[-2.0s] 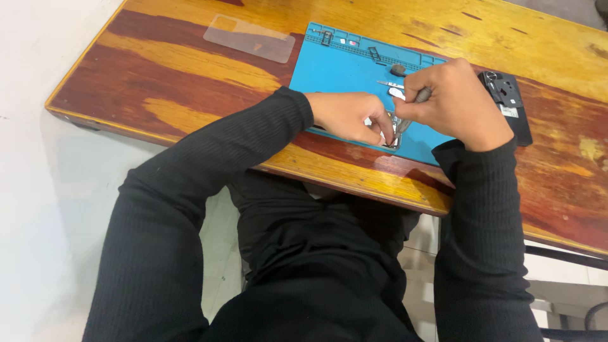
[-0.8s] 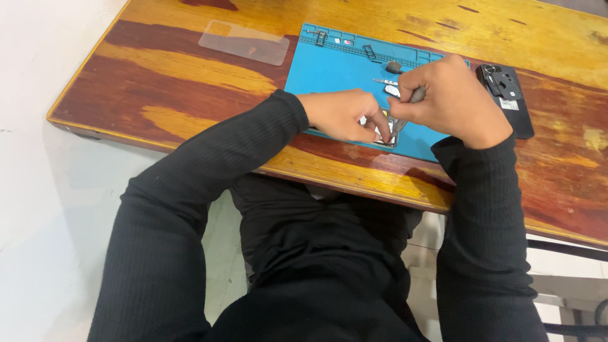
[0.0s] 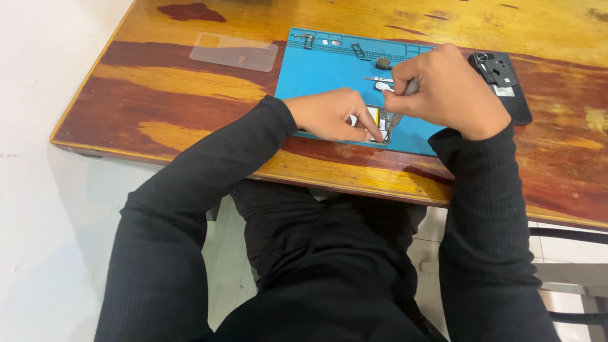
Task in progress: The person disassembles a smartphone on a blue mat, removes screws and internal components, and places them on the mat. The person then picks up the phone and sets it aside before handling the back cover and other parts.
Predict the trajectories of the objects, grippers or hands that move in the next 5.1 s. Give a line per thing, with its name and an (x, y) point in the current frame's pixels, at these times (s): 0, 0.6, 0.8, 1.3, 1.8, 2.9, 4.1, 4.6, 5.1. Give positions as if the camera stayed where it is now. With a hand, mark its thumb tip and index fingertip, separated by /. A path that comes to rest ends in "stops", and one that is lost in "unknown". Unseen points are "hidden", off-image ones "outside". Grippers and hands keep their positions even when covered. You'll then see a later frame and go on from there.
left hand: (363, 138)/(380, 140) (364, 137)/(381, 138) (365, 138)/(381, 139) (366, 138)/(381, 139) (366, 137)/(379, 138) (365, 138)/(375, 138) (383, 135)/(384, 121) (390, 132)/(382, 127) (384, 120)/(373, 99)
right hand: (388, 98)/(405, 96) (385, 99)/(398, 95) (384, 99)/(397, 94) (383, 99)/(393, 97) (381, 98)/(394, 99) (375, 107)/(387, 96) (396, 75)/(408, 104) (392, 72)/(401, 87) (393, 74)/(402, 79)

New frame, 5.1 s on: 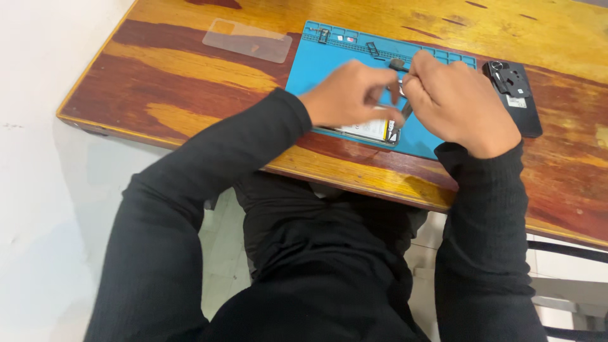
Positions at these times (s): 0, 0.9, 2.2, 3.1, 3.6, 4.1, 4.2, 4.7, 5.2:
silver precision screwdriver: (411, 101) (405, 104) (406, 109) (468, 70) (459, 75) (439, 110) (439, 111) (441, 105) (441, 72)
left hand: (397, 122)/(387, 101) (406, 143)/(373, 119) (388, 144)/(370, 115) (361, 121)/(376, 109) (368, 122)/(366, 117) (369, 121)/(375, 116) (370, 120)/(376, 116) (379, 110)/(373, 104) (406, 74)/(397, 74)
right hand: (411, 76)/(419, 82) (412, 79)/(416, 83) (407, 83)/(411, 86) (497, 18)/(492, 48) (456, 40)/(473, 59) (426, 93)/(439, 94) (425, 94)/(439, 100) (432, 109)/(431, 109) (440, 79)/(435, 67)

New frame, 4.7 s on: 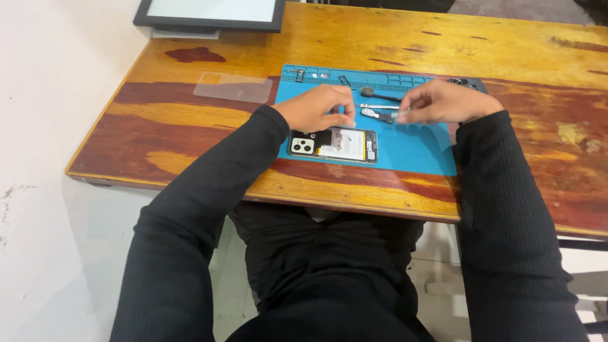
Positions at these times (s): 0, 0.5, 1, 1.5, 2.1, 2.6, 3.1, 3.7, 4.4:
silver precision screwdriver: (410, 116) (403, 88) (437, 57) (423, 53) (408, 61) (407, 61) (410, 57) (410, 54) (382, 96)
left hand: (353, 127)/(347, 122) (371, 93)/(364, 94) (380, 104)/(371, 108) (367, 75)/(365, 92) (362, 65)/(361, 86) (362, 68)/(363, 86) (368, 76)/(365, 92) (374, 86)/(373, 100) (368, 148)/(370, 143)
right hand: (403, 121)/(402, 120) (403, 94)/(397, 84) (433, 51)/(432, 55) (417, 50)/(419, 51) (400, 63)/(403, 59) (400, 63)/(403, 59) (402, 57)/(410, 48) (403, 57)/(428, 34) (378, 98)/(385, 70)

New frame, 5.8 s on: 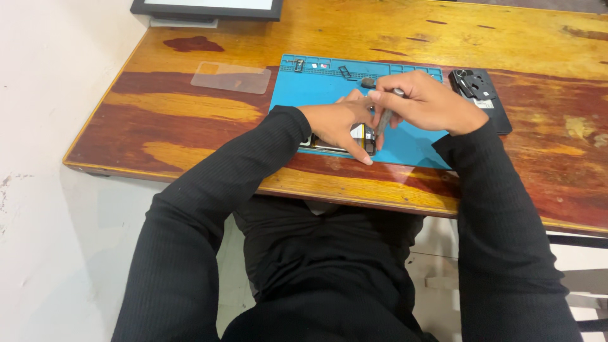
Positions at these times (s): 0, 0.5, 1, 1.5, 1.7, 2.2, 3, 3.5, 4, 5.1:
silver precision screwdriver: (387, 113) (384, 110) (387, 111) (387, 112) (393, 102) (417, 87) (424, 83) (425, 86) (419, 87) (381, 108)
opened smartphone with exposed battery: (332, 137) (332, 137) (332, 137) (330, 137) (329, 138) (357, 136) stops
pale square camera lens cover: (304, 141) (304, 141) (304, 141) (299, 139) (298, 140) (324, 140) (326, 139) (328, 138) (328, 138) (339, 108)
left hand: (367, 167)/(374, 149) (365, 166)/(374, 148) (365, 167)/(375, 148) (326, 155)/(346, 119) (328, 158)/(349, 121) (360, 153)/(370, 121) (379, 132)/(380, 129) (365, 108)/(364, 106) (331, 96)/(327, 93) (331, 90)/(321, 85)
right hand: (374, 96)/(378, 116) (373, 92)/(377, 99) (373, 95)/(378, 105) (361, 114)/(369, 108) (371, 100)/(380, 101) (396, 76)/(408, 76) (402, 72)/(411, 72) (402, 74)/(412, 76) (397, 76)/(406, 77) (340, 125)/(346, 108)

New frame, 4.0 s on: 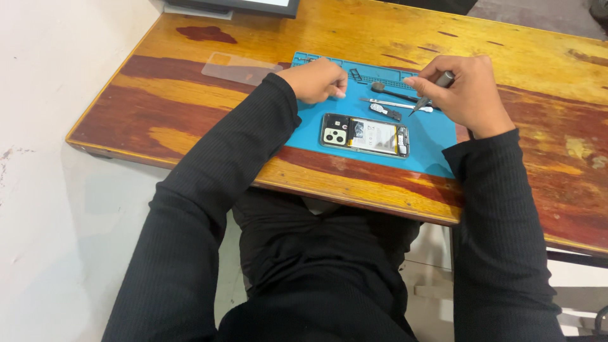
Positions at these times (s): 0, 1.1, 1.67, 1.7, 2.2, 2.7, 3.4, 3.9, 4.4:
silver precision screwdriver: (432, 92) (392, 110) (416, 96) (417, 94) (433, 91) (435, 63) (405, 65) (407, 65) (403, 71)
pale square camera lens cover: (334, 137) (350, 107) (390, 102) stops
left hand: (342, 95)/(337, 92) (342, 89)/(331, 84) (344, 90)/(334, 86) (345, 90)/(333, 87) (339, 92)/(333, 86) (361, 70)/(351, 76) (359, 50)/(355, 68) (358, 48)/(355, 66) (357, 66)/(350, 76)
right hand: (411, 80)/(420, 81) (349, 124)/(357, 108) (392, 95)/(403, 80) (394, 91)/(403, 76) (423, 71)/(435, 75) (432, 58)/(440, 63) (407, 69)/(417, 62) (408, 69)/(419, 63) (401, 68)/(411, 68)

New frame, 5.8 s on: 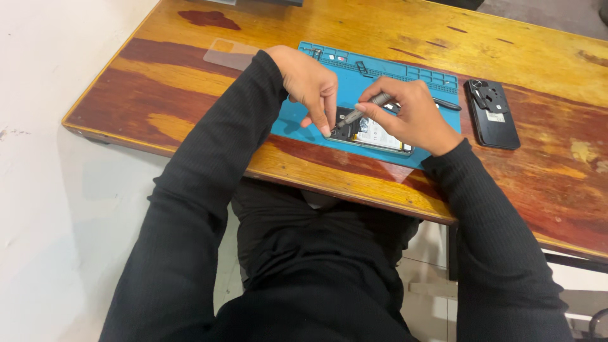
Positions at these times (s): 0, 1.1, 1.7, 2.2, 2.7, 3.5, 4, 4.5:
silver precision screwdriver: (363, 110) (335, 100) (333, 106) (338, 102) (344, 101) (346, 100) (344, 103) (338, 110)
left hand: (325, 137)/(327, 132) (306, 93)/(307, 97) (307, 88)/(305, 94) (307, 88)/(305, 93) (309, 88)/(305, 94) (306, 84)/(303, 90) stops
right hand: (360, 109)/(364, 102) (323, 101)/(331, 94) (318, 108)/(327, 100) (324, 101)/(332, 94) (333, 94)/(337, 91) (335, 89)/(344, 90) (332, 93)/(341, 94) (325, 106)/(334, 100)

